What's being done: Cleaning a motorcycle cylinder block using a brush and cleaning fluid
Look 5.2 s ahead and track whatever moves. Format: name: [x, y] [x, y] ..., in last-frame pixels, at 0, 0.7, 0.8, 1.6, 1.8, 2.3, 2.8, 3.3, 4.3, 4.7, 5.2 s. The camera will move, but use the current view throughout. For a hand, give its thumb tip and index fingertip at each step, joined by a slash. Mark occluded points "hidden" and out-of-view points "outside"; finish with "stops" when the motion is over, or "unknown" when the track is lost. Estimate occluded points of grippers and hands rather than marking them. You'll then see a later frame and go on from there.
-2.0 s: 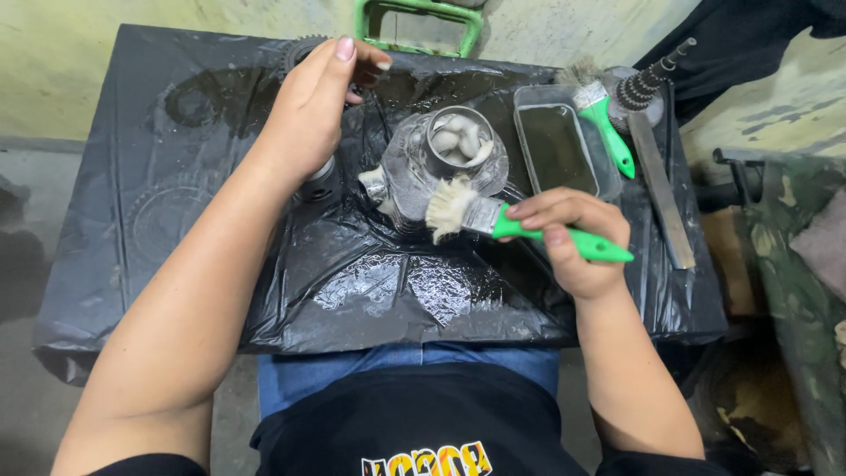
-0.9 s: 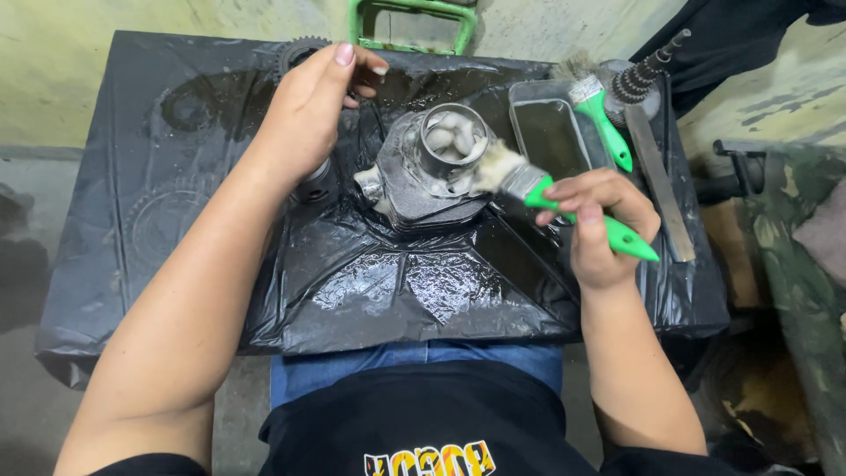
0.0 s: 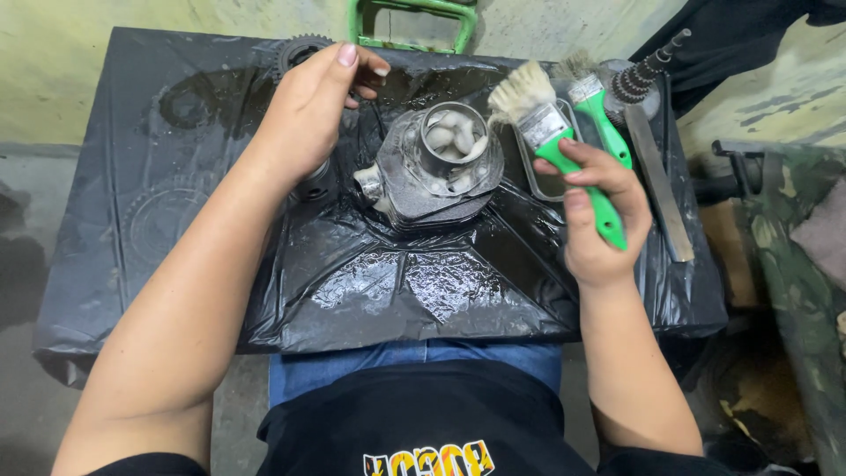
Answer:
green-handled paintbrush with pale bristles: [562, 152] [560, 169] [549, 169] [579, 160] [590, 158] [562, 165] [560, 197] [575, 188] [572, 204] [576, 210] [565, 196]
left hand: [349, 50]/[385, 73] [352, 54]/[387, 77] [353, 55]/[388, 78] [368, 68]/[391, 83] [373, 69]/[391, 85] [379, 79]/[392, 85] [378, 82]/[390, 85] [383, 84]/[394, 84] [384, 82]/[395, 84] [387, 83]/[395, 85] [394, 87]/[397, 78]
right hand: [576, 195]/[569, 181] [635, 198]/[584, 190] [622, 190]/[576, 200] [659, 197]/[607, 172] [679, 194]/[627, 155] [601, 166]/[569, 171] [614, 216]/[553, 201] [643, 169]/[581, 188] [617, 196]/[571, 205] [645, 214]/[571, 217] [584, 195]/[555, 209]

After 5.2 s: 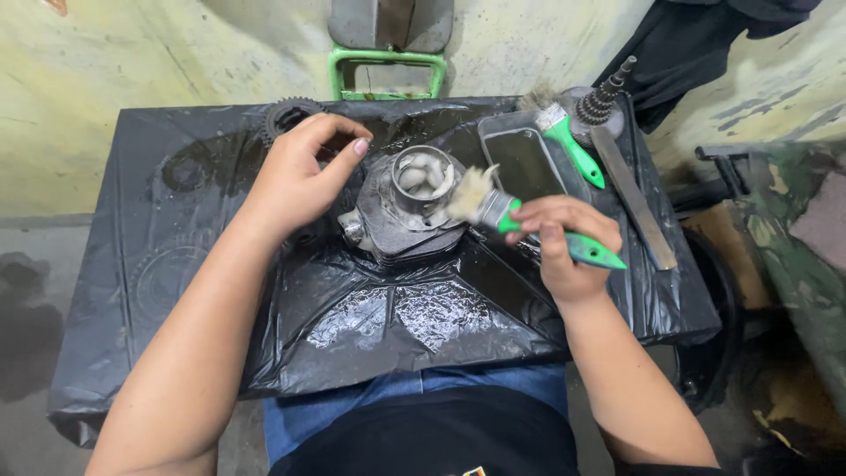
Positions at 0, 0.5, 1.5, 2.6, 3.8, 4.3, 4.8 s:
green-handled paintbrush with pale bristles: [526, 222] [517, 238] [516, 232] [494, 265] [464, 118] [383, 126] [376, 211]
left hand: [363, 140]/[365, 132] [362, 142]/[366, 131] [365, 158]/[363, 153] [336, 125]/[354, 143] [344, 131]/[353, 133] [316, 112]/[331, 111] [313, 108]/[332, 110]
right hand: [540, 221]/[521, 234] [533, 243]/[513, 248] [521, 229]/[508, 244] [484, 278]/[477, 274] [455, 75]/[445, 109] [353, 91]/[366, 129] [334, 201]/[369, 226]

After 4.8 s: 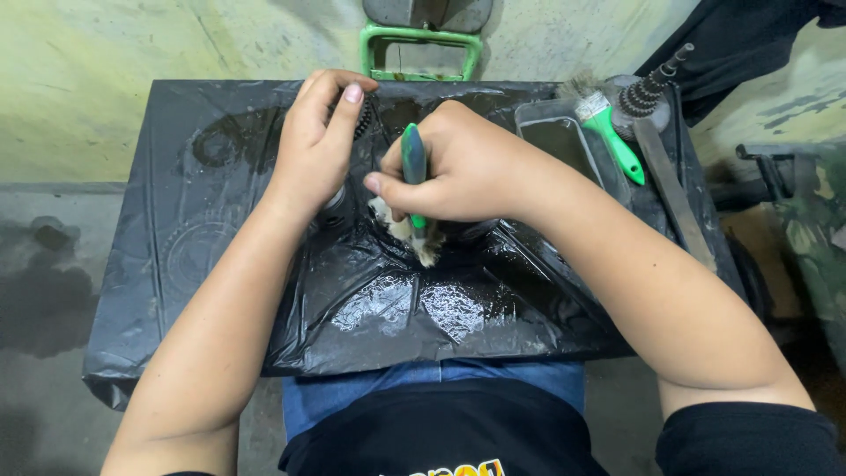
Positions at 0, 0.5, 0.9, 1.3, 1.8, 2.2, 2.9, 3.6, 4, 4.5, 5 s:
green-handled paintbrush with pale bristles: [416, 198] [413, 115] [482, 93] [527, 127] [502, 266] [400, 182] [532, 122] [449, 283] [520, 209] [469, 237] [511, 221]
left hand: [354, 86]/[372, 89] [352, 88]/[369, 86] [354, 90]/[370, 92] [364, 99]/[374, 95] [370, 102]/[378, 97] [343, 86]/[365, 86] [352, 89]/[371, 94] [356, 92]/[372, 94] [359, 93]/[373, 96] [363, 97]/[374, 98] [364, 99]/[377, 100]
right hand: [375, 186]/[408, 213] [382, 78]/[423, 109] [468, 41]/[474, 93] [526, 78]/[506, 121] [496, 260]/[490, 269] [371, 147]/[405, 184] [525, 56]/[533, 115] [429, 291]/[436, 285] [524, 163]/[545, 211] [457, 202]/[454, 232] [510, 186]/[524, 225]

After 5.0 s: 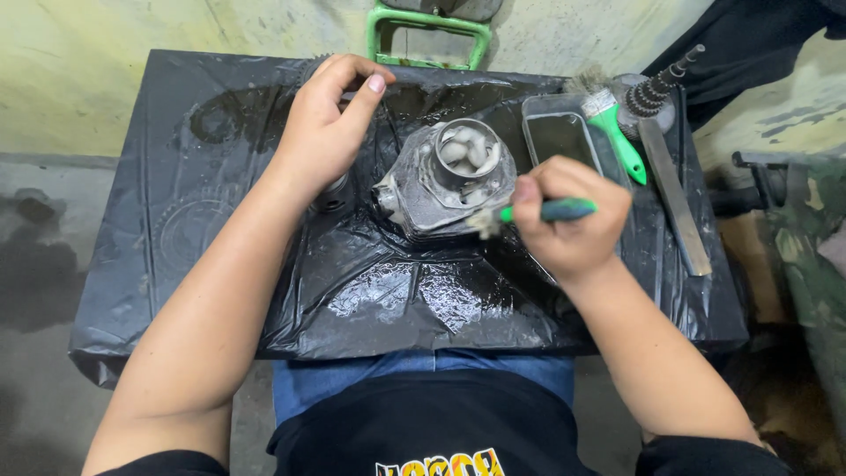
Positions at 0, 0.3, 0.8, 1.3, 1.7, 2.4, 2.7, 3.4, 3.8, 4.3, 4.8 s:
green-handled paintbrush with pale bristles: [521, 213] [503, 218] [529, 211] [499, 241] [554, 214] [576, 160] [546, 113] [428, 98] [420, 185] [578, 138] [497, 85]
right hand: [522, 177]/[533, 218] [505, 190]/[494, 213] [551, 173]/[529, 205] [507, 227]/[489, 235] [584, 180]/[552, 207] [598, 125]/[568, 147] [541, 75]/[542, 110] [384, 65]/[405, 83] [370, 174]/[419, 189] [579, 84]/[562, 125] [494, 30]/[491, 75]

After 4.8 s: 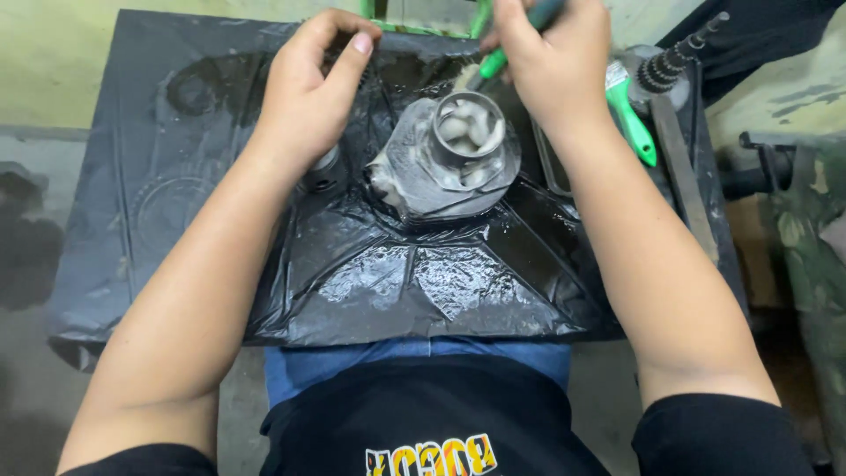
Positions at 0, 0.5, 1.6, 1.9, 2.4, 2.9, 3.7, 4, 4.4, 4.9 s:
green-handled paintbrush with pale bristles: [502, 53] [408, 93] [566, 84] [509, 52] [451, 68] [430, 172] [667, 111] [654, 110] [628, 112] [620, 115]
left hand: [364, 40]/[376, 37] [365, 41]/[372, 34] [372, 45]/[383, 44] [371, 45]/[382, 42] [371, 46]/[382, 43] [369, 46]/[381, 45] [373, 50]/[382, 49] stops
right hand: outside/[496, 40] [361, 44]/[382, 93] [575, 23]/[539, 73] outside/[480, 47] [416, 23]/[429, 72] [382, 168]/[415, 191] [705, 51]/[651, 102] [672, 54]/[642, 95] [630, 66]/[618, 102] [616, 75]/[608, 108]

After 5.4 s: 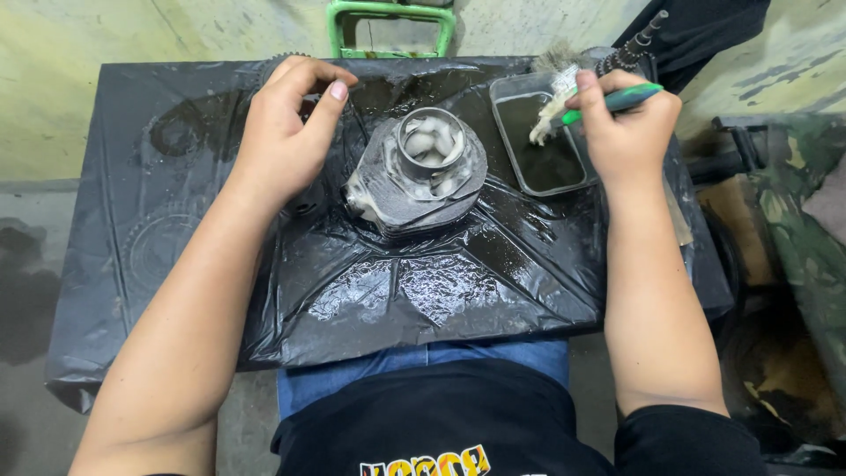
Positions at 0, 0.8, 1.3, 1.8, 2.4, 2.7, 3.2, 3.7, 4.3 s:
green-handled paintbrush with pale bristles: [584, 112] [546, 125] [546, 133] [557, 142] [544, 133] [533, 120] [547, 132] [548, 130] [556, 134]
left hand: [339, 87]/[351, 84] [343, 91]/[352, 86] [344, 93]/[355, 88] [348, 95]/[356, 89] [352, 99]/[359, 89] [364, 114]/[369, 116] [345, 92]/[328, 162] [319, 71]/[322, 126] [300, 110]/[344, 59]
right hand: [582, 69]/[575, 103] [577, 92]/[546, 121] [573, 92]/[544, 128] [582, 89]/[553, 136] [573, 93]/[546, 126] [562, 92]/[534, 117] [587, 87]/[546, 126] [588, 85]/[544, 124] [599, 81]/[555, 124]

